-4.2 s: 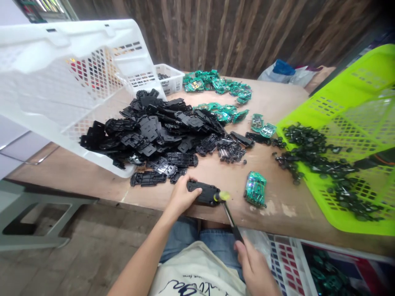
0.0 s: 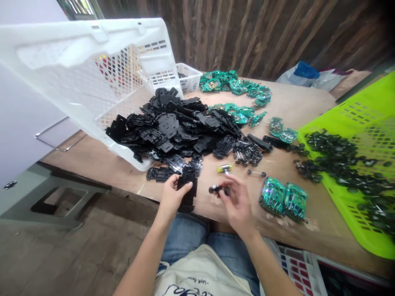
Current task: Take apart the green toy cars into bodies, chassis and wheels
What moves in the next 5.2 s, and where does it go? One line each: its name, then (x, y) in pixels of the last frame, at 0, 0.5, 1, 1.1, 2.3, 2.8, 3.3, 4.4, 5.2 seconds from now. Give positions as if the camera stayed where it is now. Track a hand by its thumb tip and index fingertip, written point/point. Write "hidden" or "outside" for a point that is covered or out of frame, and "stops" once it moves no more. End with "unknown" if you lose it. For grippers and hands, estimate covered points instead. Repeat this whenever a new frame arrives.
green toy car body: (288, 136) (288, 136) (288, 136) (288, 136) (288, 136) (279, 141) (267, 147) (220, 194) (221, 204)
black toy car chassis: (187, 187) (190, 190) (202, 193) (203, 192) (206, 180) (200, 183) (197, 181) (210, 194) (212, 192)
metal axle with two black wheels: (256, 173) (256, 173) (256, 173) (256, 173) (214, 187) (208, 191) (202, 192) (224, 209) hidden
wheel axle with small gearbox: (216, 190) (212, 188) (205, 186) (207, 185) (194, 174) (189, 175) (190, 170) (216, 179) (211, 184)
left hand: (193, 184)/(186, 183) (196, 186)/(190, 184) (206, 193)/(202, 194) (209, 193)/(205, 194) (206, 173)/(197, 168) (198, 177)/(190, 172) (197, 176)/(186, 168) (212, 190)/(214, 175) (227, 207)/(221, 191)
right hand: (222, 198)/(219, 185) (216, 190)/(215, 185) (207, 190)/(206, 183) (211, 189)/(209, 182) (215, 194)/(221, 169) (275, 128)/(283, 125) (276, 146)/(276, 137) (216, 199)/(226, 180) (224, 194)/(222, 185)

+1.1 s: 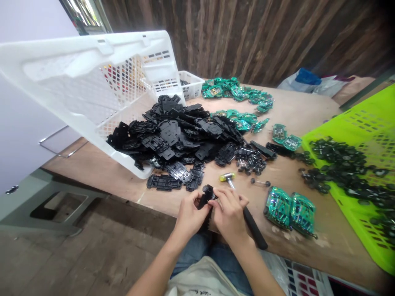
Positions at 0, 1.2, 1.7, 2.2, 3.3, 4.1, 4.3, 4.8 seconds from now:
green toy car body: (293, 142) (293, 142) (282, 148) (270, 155) (224, 205) (225, 216) (219, 204) (219, 208)
black toy car chassis: (205, 203) (208, 189) (202, 192) (199, 191) (213, 205) (215, 203) stops
metal axle with two black wheels: (260, 182) (216, 195) (209, 200) (203, 201) (227, 219) hidden hidden hidden
wheel axle with small gearbox: (209, 195) (195, 183) (191, 183) (191, 179) (219, 188) (213, 193) (211, 194) (208, 197)
left hand: (212, 203)/(207, 204) (208, 182)/(198, 177) (200, 186)/(191, 180) (199, 186)/(187, 177) (214, 200)/(216, 185) (230, 221)/(224, 202) (218, 207)/(212, 191) (217, 202)/(217, 192)
right hand: (213, 199)/(211, 192) (217, 205)/(224, 179) (278, 134)/(287, 132) (280, 155)/(280, 145) (218, 211)/(228, 189) (227, 206)/(225, 196) (223, 209)/(223, 192) (223, 195)/(220, 201)

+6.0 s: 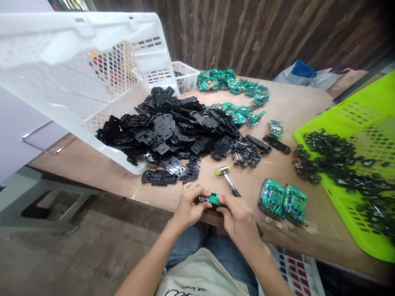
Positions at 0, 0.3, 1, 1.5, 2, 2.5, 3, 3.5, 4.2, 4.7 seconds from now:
small mallet with yellow tips and black handle: (236, 195) (236, 195) (247, 203) (251, 212) (247, 199) stops
green toy car body: (212, 199) (213, 199) hidden hidden (210, 196) (215, 197) (218, 192) (225, 200) (251, 182) (251, 182)
black toy car chassis: (211, 204) (212, 205) (209, 199) (213, 203) (207, 197) (213, 201) (220, 199) hidden hidden hidden
black toy car chassis: (192, 170) (192, 170) (192, 170) (192, 170) (192, 170) (192, 170) (192, 170) (192, 170) (199, 164) (199, 178)
left hand: (212, 204)/(210, 199) (212, 203)/(210, 198) (204, 193)/(203, 187) (209, 195)/(205, 189) (217, 200)/(206, 185) (215, 193)/(207, 183) (216, 201)/(218, 177) (215, 203)/(230, 193) (195, 171)/(195, 172) (188, 178)/(189, 176)
right hand: (221, 207)/(216, 201) (221, 203)/(219, 200) (252, 216)/(249, 214) (238, 220)/(242, 205) (222, 207)/(216, 195) (220, 203)/(220, 196) (228, 205)/(237, 185) (230, 204)/(226, 193) (303, 177)/(299, 175) (243, 192)/(240, 186)

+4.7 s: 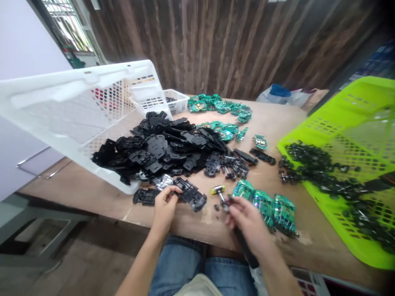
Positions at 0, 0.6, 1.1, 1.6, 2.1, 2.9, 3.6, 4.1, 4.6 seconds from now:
green toy car body: (260, 141) (260, 141) (260, 141) (260, 141) (260, 141) (260, 141) (260, 141) (257, 137) (247, 158)
black toy car chassis: (189, 193) (173, 209) (191, 214) (196, 216) (189, 215) (187, 204) (208, 195) (200, 201) (194, 200)
wheel axle with small gearbox: (223, 208) (200, 212) (197, 206) (203, 205) (186, 196) (184, 191) (198, 191) (191, 192) (187, 189)
metal axle with two black wheels: hidden hidden hidden hidden hidden hidden (219, 201) (208, 209) (200, 209)
left hand: (179, 194)/(181, 192) (179, 203)/(175, 194) (198, 213)/(198, 213) (205, 216)/(202, 214) (192, 204)/(186, 195) (190, 196)/(183, 190) (209, 193)/(203, 187) (200, 194)/(193, 190) (193, 195)/(188, 188)
right hand: (231, 205)/(230, 199) (203, 218)/(199, 212) (197, 211)/(197, 203) (207, 207)/(206, 191) unknown

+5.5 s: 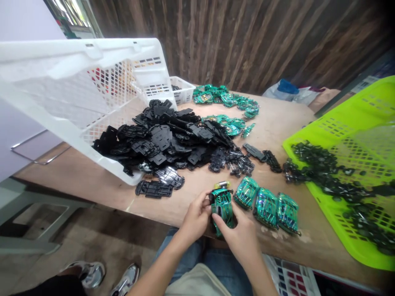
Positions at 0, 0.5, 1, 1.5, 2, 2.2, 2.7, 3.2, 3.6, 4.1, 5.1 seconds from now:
small mallet with yellow tips and black handle: (222, 186) (222, 186) (222, 186) (222, 186) (222, 186) (222, 186) (222, 186) (222, 186) (253, 208) (255, 237) (238, 213)
green toy car body: (223, 210) (226, 214) (210, 202) (216, 212) (217, 212) (221, 222) (217, 214) (220, 209) hidden hidden (220, 202)
black toy car chassis: (212, 206) (214, 206) (216, 206) (217, 206) (216, 211) (216, 213) (215, 218) (222, 217) (212, 202) (213, 202) (220, 197)
wheel axle with small gearbox: (218, 196) (214, 197) (209, 199) (205, 201) (205, 202) (204, 219) (206, 211) hidden hidden hidden hidden
left hand: (216, 207)/(217, 192) (230, 217)/(226, 200) (208, 196)/(203, 187) (216, 205)/(214, 194) (215, 208)/(213, 202) (214, 230)/(216, 199) (220, 220)/(215, 213) (225, 209)/(221, 208) (210, 196)/(208, 191) (209, 196)/(207, 191) (220, 197)/(210, 178)
right hand: (216, 214)/(224, 196) (229, 210)/(227, 195) (217, 204)/(216, 202) (221, 210)/(221, 209) (224, 217)/(223, 213) (228, 210)/(220, 210) (226, 222)/(220, 216) (240, 197)/(231, 205) (257, 227)/(259, 223) (262, 263)/(251, 262) (223, 214)/(221, 207)

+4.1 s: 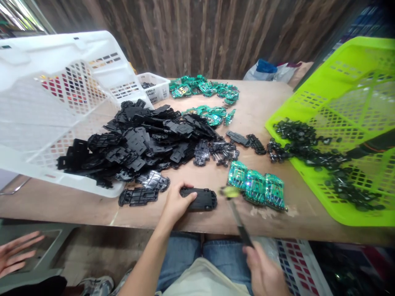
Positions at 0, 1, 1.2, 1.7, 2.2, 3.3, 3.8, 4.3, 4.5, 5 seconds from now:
small mallet with yellow tips and black handle: (241, 226) (224, 203) stops
green toy car: (256, 187) (256, 187) (256, 187) (256, 187) (253, 189) (341, 272) hidden hidden hidden hidden
green toy car: (274, 191) (274, 191) (274, 191) (274, 191) (272, 190) (381, 284) hidden hidden hidden hidden
green toy car body: hidden (203, 198) (205, 196) (207, 203) (240, 172) (349, 242) hidden hidden hidden hidden
black toy car chassis: (199, 199) (203, 193) (206, 203) hidden hidden hidden hidden hidden hidden hidden
left hand: (194, 193)/(192, 189) (202, 194)/(191, 176) (203, 204)/(202, 182) (199, 211)/(206, 197) (246, 182)/(237, 165) (373, 271)/(373, 226) unknown
right hand: (251, 249)/(242, 249) (208, 209)/(205, 203) (214, 204)/(218, 186) (214, 209)/(207, 199) (266, 187)/(270, 182) outside/(351, 255) unknown

